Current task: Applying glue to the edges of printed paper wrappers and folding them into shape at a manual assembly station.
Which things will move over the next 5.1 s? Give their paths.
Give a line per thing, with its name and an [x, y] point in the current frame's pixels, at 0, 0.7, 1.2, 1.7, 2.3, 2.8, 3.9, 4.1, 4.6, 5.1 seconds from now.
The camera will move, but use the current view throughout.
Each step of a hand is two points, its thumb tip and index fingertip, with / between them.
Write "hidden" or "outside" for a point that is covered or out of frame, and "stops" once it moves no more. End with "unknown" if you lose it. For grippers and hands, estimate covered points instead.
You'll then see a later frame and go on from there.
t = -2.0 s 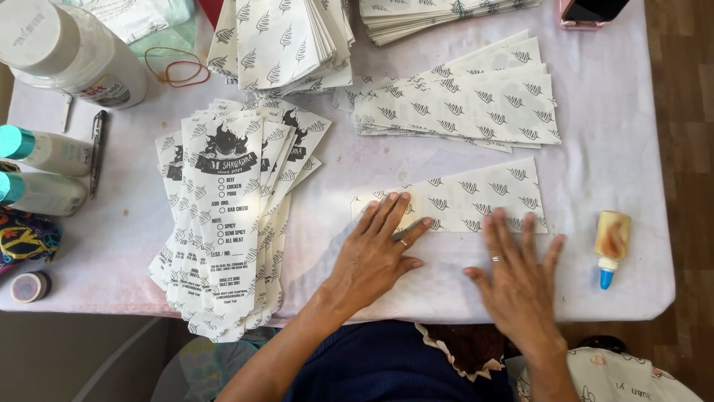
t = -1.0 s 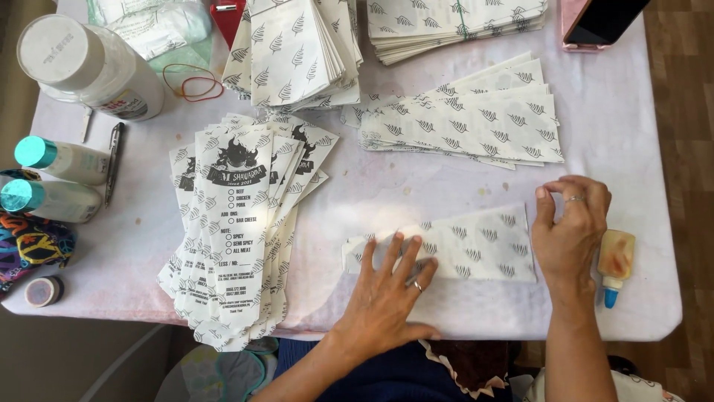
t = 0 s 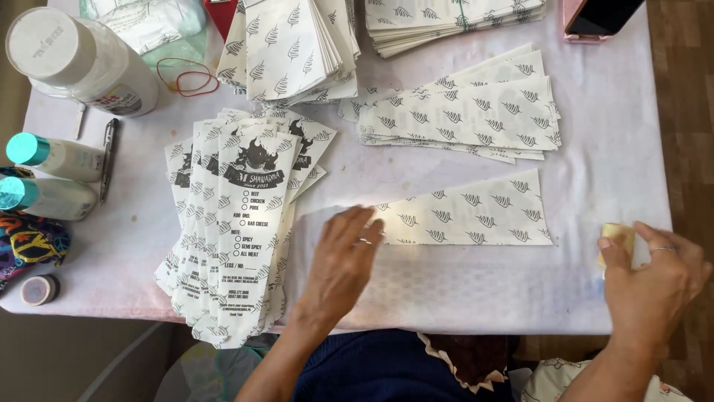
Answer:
glue bottle with blue tip: [615, 246] [497, 240] [615, 248] [485, 239] [583, 226] [617, 244] stops
left hand: [375, 237]/[380, 222] [401, 219]/[397, 227] [401, 217]/[394, 223] [397, 208]/[393, 216] [403, 242]/[401, 232] [377, 243]/[384, 236] [398, 258]/[407, 238] [405, 258]/[409, 238] [447, 212]/[447, 188] [364, 239]/[352, 206]
right hand: [603, 245]/[635, 227] [480, 242]/[499, 231] [618, 242]/[640, 246] [482, 238]/[494, 234] [596, 217]/[629, 210] [525, 248]/[520, 243] [508, 243]/[513, 241] [468, 225]/[468, 217] [482, 244]/[505, 171] [483, 247]/[518, 165]

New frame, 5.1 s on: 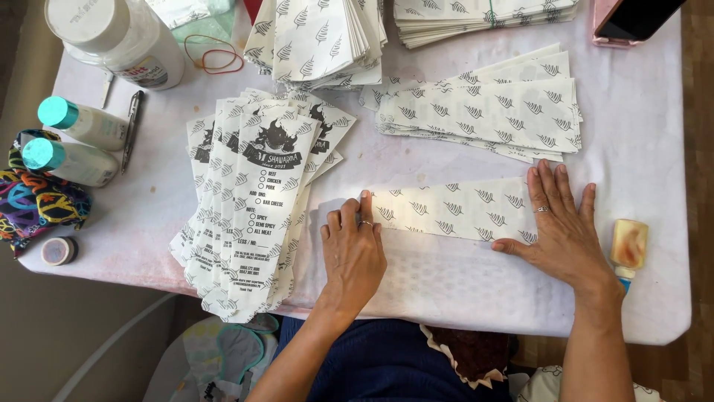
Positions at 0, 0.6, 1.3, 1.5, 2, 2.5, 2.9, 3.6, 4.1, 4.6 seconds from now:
glue bottle with blue tip: [628, 251] [628, 251] [628, 251] [628, 251] [628, 251] [640, 252] [544, 239] [490, 234] [621, 240] [526, 231]
leaf-printed paper wrapper: [461, 210] [464, 209] [466, 231] [451, 304] [260, 196] stops
leaf-printed paper wrapper: [486, 113] [486, 113] [486, 113] [487, 110] [466, 210] [470, 207] [467, 206] [469, 203] [467, 199] [469, 194]
left hand: [374, 228]/[365, 194] [415, 225]/[416, 192] [466, 317]/[460, 246] [424, 325]/[450, 309] [238, 207]/[225, 181] [422, 233]/[418, 222] [422, 242]/[418, 222] [411, 207]/[407, 210] [404, 203]/[398, 205] [401, 192]/[398, 198]
right hand: [493, 245]/[535, 165] [593, 192]/[595, 176] [593, 222]/[602, 203] [541, 149]/[539, 119] [497, 241]/[488, 221] [616, 251]/[637, 252] [534, 245]/[551, 232] [478, 241]/[494, 226] [624, 232]/[635, 240] [520, 230]/[535, 225]

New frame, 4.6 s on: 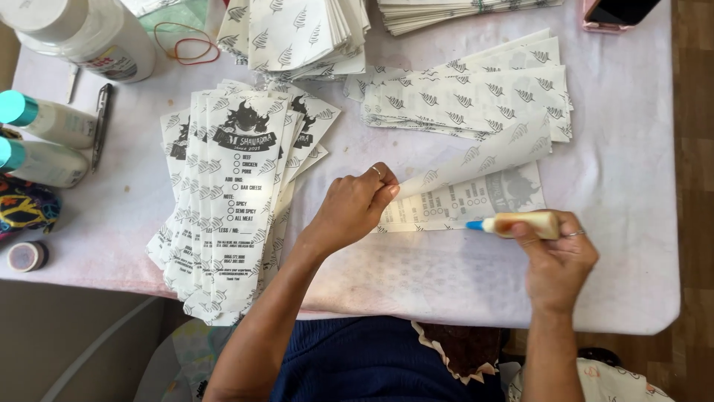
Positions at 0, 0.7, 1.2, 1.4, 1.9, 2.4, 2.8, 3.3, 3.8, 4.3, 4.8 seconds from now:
glue bottle with blue tip: [519, 224] [588, 228] [574, 228] [601, 230] stops
leaf-printed paper wrapper: [460, 188] [449, 198] [454, 202] [448, 203] [440, 205] [441, 203] [445, 203] [444, 203] [440, 204] [447, 200] [444, 212]
left hand: [390, 187]/[387, 193] [389, 196]/[384, 198] [393, 222]/[388, 221] [390, 227]/[387, 226] [365, 233]/[373, 227] [387, 249]/[403, 226] [402, 255]/[408, 227] [428, 205]/[430, 170] [343, 236]/[340, 190] [404, 224]/[412, 183] [452, 292]/[452, 232]
right hand: [512, 223]/[527, 218] [594, 220]/[606, 223] [584, 224]/[602, 211] [608, 216]/[616, 203] [510, 234]/[505, 229] [509, 236]/[504, 229] [457, 219]/[450, 197] [477, 234]/[487, 166] [478, 218]/[503, 163] [561, 196]/[574, 166] [563, 233]/[570, 209]

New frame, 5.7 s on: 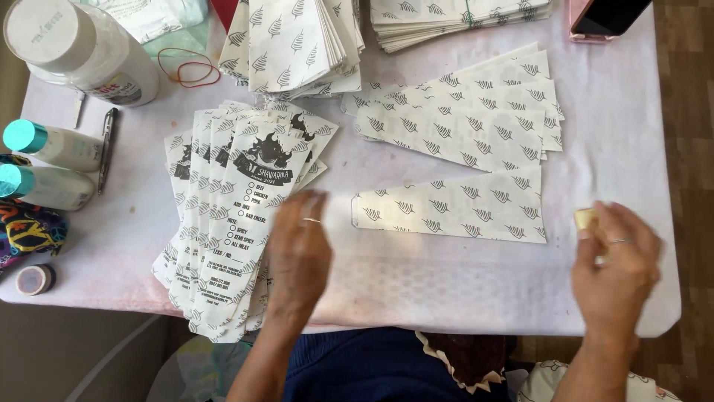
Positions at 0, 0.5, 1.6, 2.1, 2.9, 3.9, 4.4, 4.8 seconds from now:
glue bottle with blue tip: [590, 231] [604, 241] [572, 230] [408, 229] [589, 241] stops
leaf-printed paper wrapper: [455, 207] [454, 203] [456, 202] [454, 193] [439, 215] stops
left hand: [302, 215]/[323, 190] [399, 229]/[402, 218] [394, 200]/[391, 204] [394, 191]/[392, 197] [368, 230]/[373, 225] [389, 254]/[395, 226] [428, 219]/[439, 182] [353, 224]/[342, 191]
right hand: [592, 232]/[600, 204] [600, 248]/[626, 230] [568, 224]/[585, 226] [412, 230]/[423, 222] [544, 241]/[546, 232] [493, 244]/[497, 239] [495, 250]/[503, 180] [496, 252]/[508, 177]

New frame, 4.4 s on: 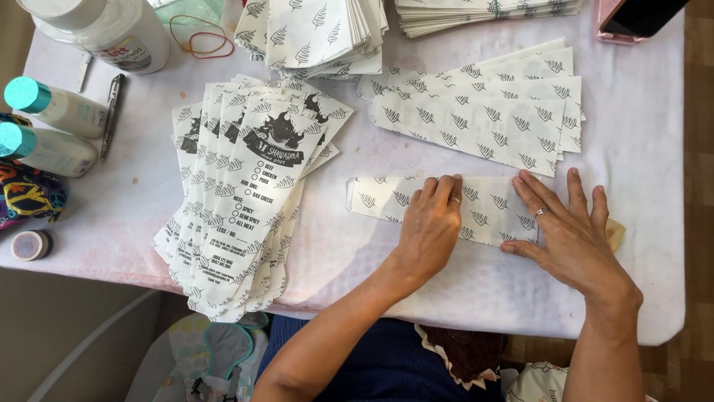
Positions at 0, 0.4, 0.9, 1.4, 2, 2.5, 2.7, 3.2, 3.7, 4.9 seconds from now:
glue bottle with blue tip: [612, 237] [612, 237] [612, 237] [612, 237] [612, 237] [612, 237] [603, 248] [558, 250] [493, 246] [404, 228]
leaf-printed paper wrapper: [450, 207] [450, 207] [448, 206] [449, 205] [450, 282] [262, 191] stops
leaf-printed paper wrapper: [471, 126] [471, 126] [471, 126] [471, 126] [475, 115] [446, 216] [451, 216] [448, 214] [453, 206] [461, 199]
left hand: [437, 212]/[453, 175] [362, 212]/[353, 177] [425, 222]/[430, 184] [425, 223]/[433, 184] [405, 291]/[408, 254] [243, 193]/[227, 162] [395, 229]/[397, 213] [403, 234]/[405, 219] [396, 199]/[389, 200] [394, 185]/[389, 189]
right hand: [503, 248]/[518, 178] [505, 249]/[523, 174] [492, 212]/[476, 180] [516, 277]/[515, 236] [511, 161]/[497, 113] [518, 245]/[520, 215] [596, 246]/[646, 231] [542, 258]/[554, 239] [480, 249]/[488, 243] [400, 231]/[416, 225]

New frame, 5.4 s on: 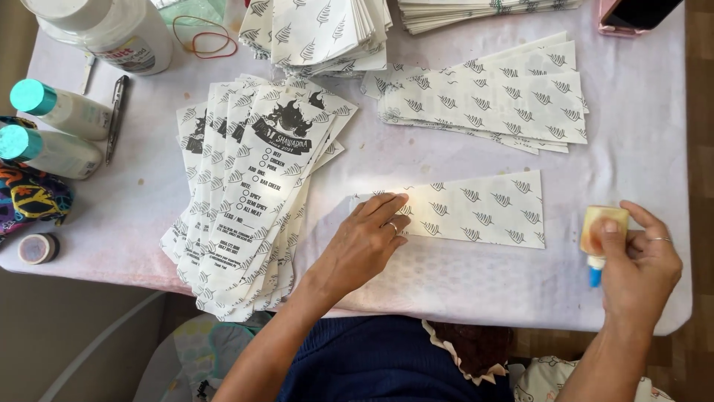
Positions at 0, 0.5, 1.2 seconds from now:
left hand: [406, 236]/[404, 223] [370, 231]/[378, 225] [410, 220]/[389, 228]
right hand: [613, 222]/[625, 206] [516, 244]/[517, 239] [477, 237]/[499, 178]

